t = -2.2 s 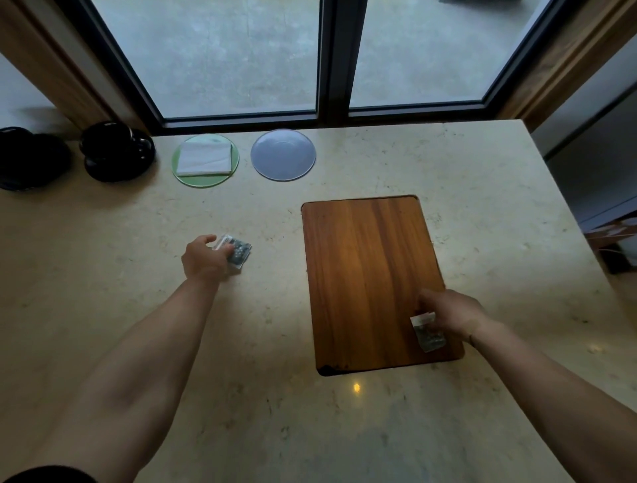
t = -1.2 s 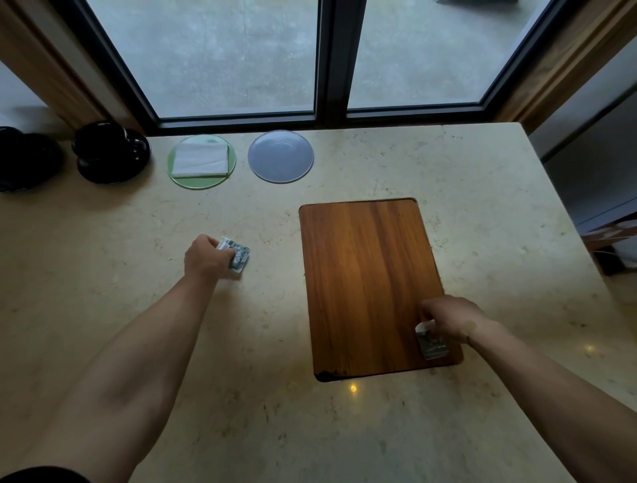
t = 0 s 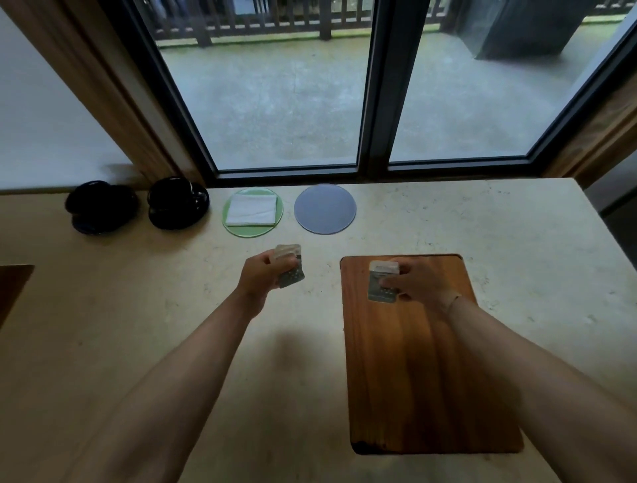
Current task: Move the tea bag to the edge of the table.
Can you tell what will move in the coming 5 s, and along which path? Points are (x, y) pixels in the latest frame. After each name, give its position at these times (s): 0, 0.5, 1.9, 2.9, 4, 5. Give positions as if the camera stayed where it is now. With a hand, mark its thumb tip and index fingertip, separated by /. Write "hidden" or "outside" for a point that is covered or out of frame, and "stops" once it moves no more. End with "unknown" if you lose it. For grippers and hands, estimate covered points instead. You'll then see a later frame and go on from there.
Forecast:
clear-wrapped green tea bag: (289, 265) (302, 214) (309, 206) (311, 206) (305, 204) (305, 205)
clear-wrapped green tea bag: (383, 282) (349, 216) (331, 205) (337, 201) stops
left hand: (298, 264)/(296, 260) (309, 212)/(300, 207) (313, 223)/(304, 195) (307, 218)/(314, 193) (306, 216)/(308, 190) (304, 214)/(308, 190)
right hand: (381, 279)/(380, 275) (346, 216)/(353, 200) (329, 201)/(324, 197) (329, 206)/(326, 195) (319, 216)/(318, 204) (319, 221)/(315, 207)

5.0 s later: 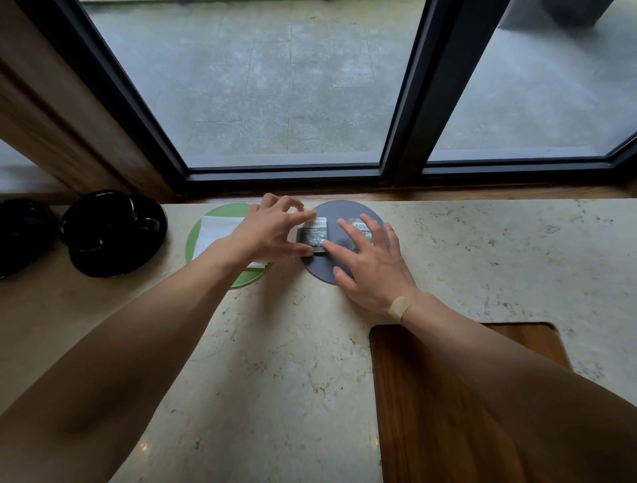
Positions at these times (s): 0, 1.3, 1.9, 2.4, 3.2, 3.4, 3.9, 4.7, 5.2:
left hand: (311, 249)/(316, 211) (371, 258)/(367, 211) (375, 257)/(363, 221) (378, 254)/(368, 221) (375, 255)/(376, 218) (373, 227)/(370, 215) (365, 213)/(360, 220) (367, 214)/(356, 217) (376, 255)/(379, 210)
right hand: (336, 265)/(328, 238) (397, 257)/(391, 245) (397, 258)/(390, 245) (396, 256)/(389, 240) (374, 235)/(383, 232) (377, 233)/(388, 232) (378, 234)/(388, 230) (378, 245)/(392, 229) (381, 249)/(391, 235)

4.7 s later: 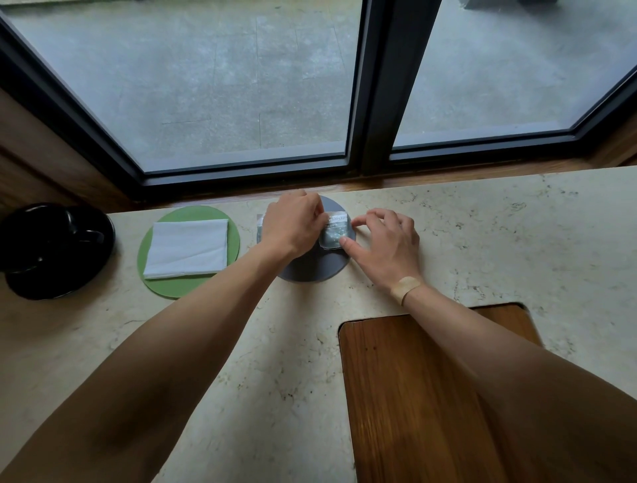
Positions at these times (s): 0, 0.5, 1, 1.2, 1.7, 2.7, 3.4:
left hand: (328, 208)/(318, 211) (340, 249)/(341, 202) (337, 245)/(341, 199) (339, 244)/(340, 199) (336, 242)/(336, 199) (276, 251)/(277, 210) (278, 254)/(274, 200)
right hand: (342, 239)/(356, 221) (345, 243)/(356, 227) (344, 247)/(354, 232) stops

